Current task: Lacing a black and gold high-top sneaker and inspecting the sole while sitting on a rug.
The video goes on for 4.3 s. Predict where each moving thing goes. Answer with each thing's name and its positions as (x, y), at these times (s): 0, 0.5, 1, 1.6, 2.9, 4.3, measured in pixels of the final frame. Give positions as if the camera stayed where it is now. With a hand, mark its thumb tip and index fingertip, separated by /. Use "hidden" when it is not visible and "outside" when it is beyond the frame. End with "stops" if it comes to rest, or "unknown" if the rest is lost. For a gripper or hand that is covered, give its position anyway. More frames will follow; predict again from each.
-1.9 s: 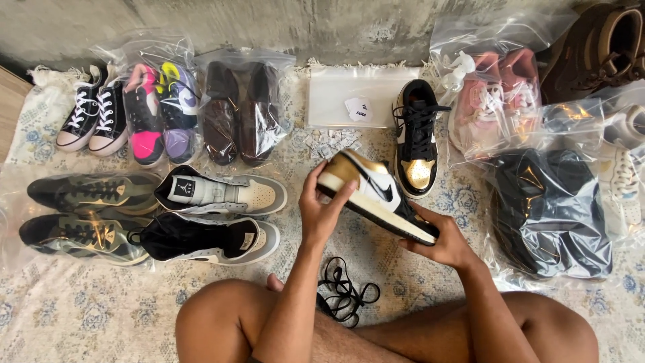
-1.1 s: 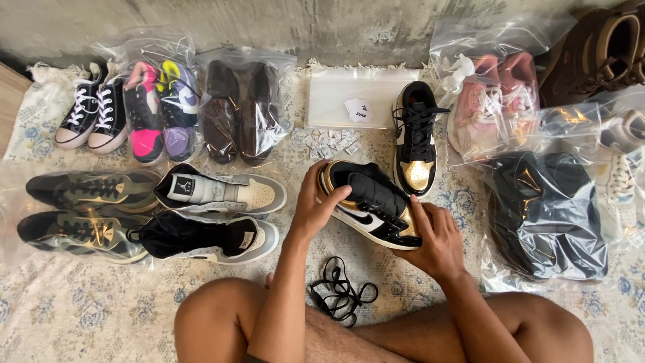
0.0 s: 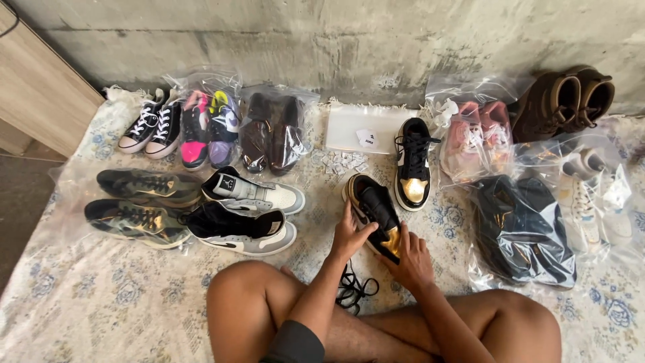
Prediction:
black shoelace: (353, 289) (353, 289) (353, 282) (380, 260) (380, 255) (410, 255)
left hand: (382, 220)/(350, 196) (369, 241)/(366, 228) (369, 251)/(369, 256) (393, 244)/(393, 240) (402, 273)/(401, 225) (373, 241)/(385, 205)
right hand: (378, 258)/(404, 222) (384, 248)/(391, 228) (368, 272)/(369, 271) (418, 229)/(410, 229) (375, 252)/(379, 257) (431, 225)/(421, 249)

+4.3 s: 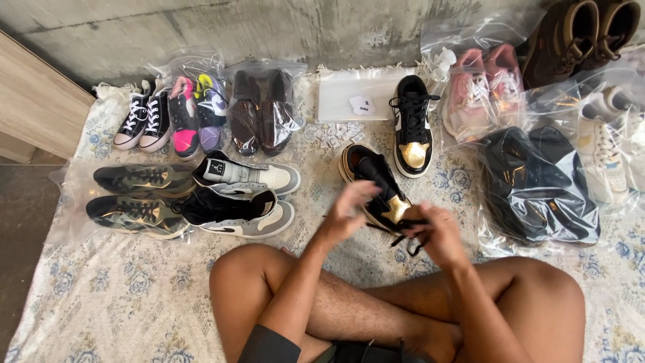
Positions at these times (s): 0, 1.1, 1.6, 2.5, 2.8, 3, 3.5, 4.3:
black shoelace: (405, 232) (388, 232) (384, 233) (374, 256) (374, 256) (375, 255) (383, 235) (383, 244)
left hand: (365, 220)/(375, 181) (380, 210)/(389, 214) (351, 213)/(350, 229) (374, 228)/(381, 234) (374, 235)/(372, 244) (374, 229)/(371, 240) (323, 184)/(322, 198) (385, 235)/(395, 225)
right hand: (425, 198)/(416, 225) (370, 243)/(377, 241) (385, 234)/(386, 246) (388, 225)/(368, 240) (387, 233)/(378, 238) (390, 238)/(385, 241) (429, 217)/(427, 222) (389, 227)/(385, 236)

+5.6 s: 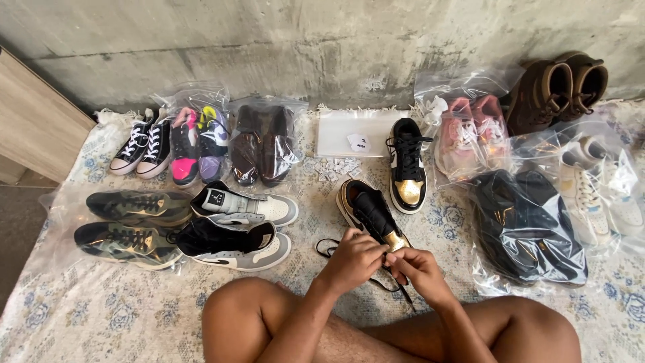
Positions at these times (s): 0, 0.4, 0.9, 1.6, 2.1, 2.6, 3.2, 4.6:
black shoelace: (381, 278) (363, 264) (354, 256) (372, 271) (365, 265) (372, 270) (360, 258) (381, 274)
left hand: (383, 254)/(389, 248) (331, 222)/(331, 238) (307, 230)/(304, 236) (357, 230)/(364, 227) (341, 246)/(340, 257) (378, 238)/(384, 240) (307, 203)/(314, 200) (388, 239)/(396, 236)
right hand: (390, 258)/(387, 267) (402, 258)/(396, 266) (430, 259)/(425, 266) (398, 256)/(395, 265) (401, 250)/(397, 260) (388, 258)/(383, 266) (411, 288)/(414, 298) (389, 254)/(384, 258)

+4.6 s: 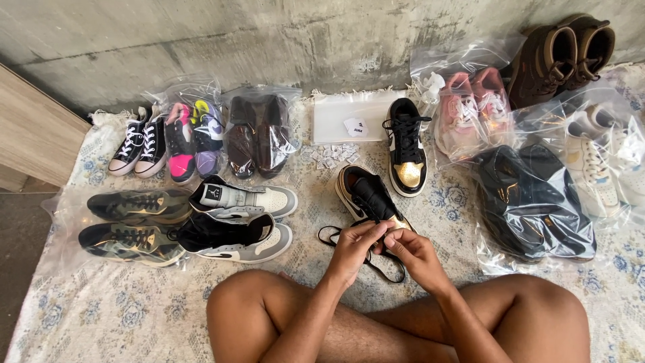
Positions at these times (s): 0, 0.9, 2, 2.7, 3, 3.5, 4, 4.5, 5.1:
black shoelace: (377, 260) (364, 247) (374, 258) (391, 266) (396, 271) (389, 269) (385, 269) (392, 269) (390, 271)
left hand: (383, 225)/(391, 221) (286, 194)/(293, 186) (366, 216)/(376, 215) (290, 198)/(297, 190) (357, 210)/(367, 207) (387, 224)/(394, 225) (337, 206)/(344, 201) (303, 199)/(310, 192) (395, 234)/(399, 237)
right hand: (384, 240)/(380, 244) (429, 275)/(431, 284) (388, 255)/(386, 259) (429, 271)/(437, 278) (397, 245)/(394, 227) (386, 242)/(382, 239) (395, 264)/(394, 264) (418, 263)/(421, 269) (390, 248)/(387, 248)

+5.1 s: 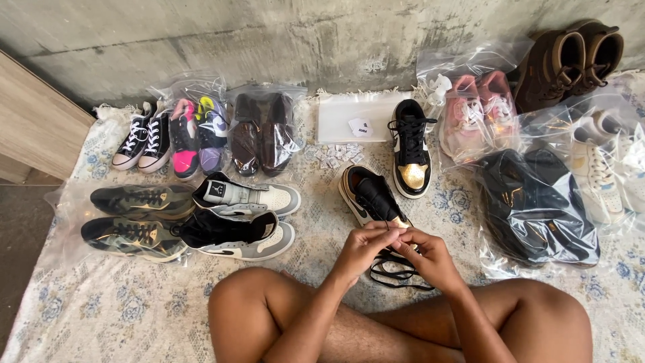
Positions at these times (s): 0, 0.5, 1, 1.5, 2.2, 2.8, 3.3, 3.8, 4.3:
black shoelace: (394, 270) (394, 270) (394, 268) (395, 270) (395, 270) (395, 270) (395, 270) (376, 245) (390, 267)
left hand: (400, 233)/(404, 237) (372, 216)/(379, 211) (314, 197)/(319, 191) (350, 223)/(333, 208) (359, 221)/(366, 216) (359, 240)/(369, 214) (376, 225)/(380, 223) (323, 215)/(325, 216) (382, 248)/(385, 221)
right hand: (394, 247)/(392, 247) (393, 250)/(390, 257) (402, 256)/(400, 263) (398, 250)/(394, 256) (400, 245)/(395, 251) (405, 242)/(399, 250) (401, 245)/(396, 252) (412, 246)/(408, 254) (402, 245)/(396, 251)

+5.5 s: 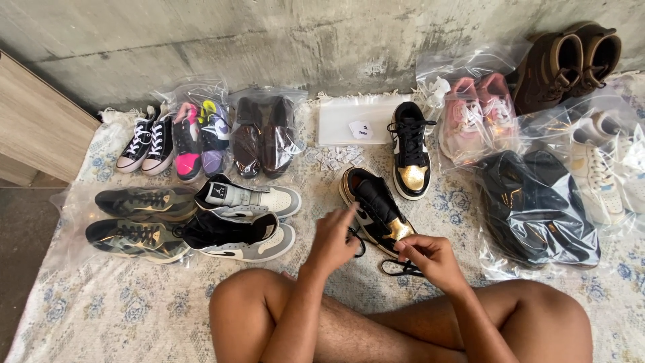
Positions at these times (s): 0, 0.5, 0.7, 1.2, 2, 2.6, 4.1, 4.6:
black shoelace: (388, 262) (393, 265) (375, 248) (361, 240) (356, 238) (348, 235) (345, 241) (343, 241)
left hand: (355, 235)/(358, 204) (372, 228)/(381, 224) (346, 210)/(353, 205) (324, 218)/(326, 216) (338, 210)/(344, 199) (299, 208)/(300, 203) (409, 276)/(407, 273) (400, 274)/(397, 279)
right hand: (401, 247)/(397, 253) (400, 247)/(395, 253) (400, 249)/(396, 254) (409, 246)/(404, 253) (403, 248)/(396, 253) (432, 244)/(430, 253) (403, 285)/(405, 292) (407, 277)/(407, 281)

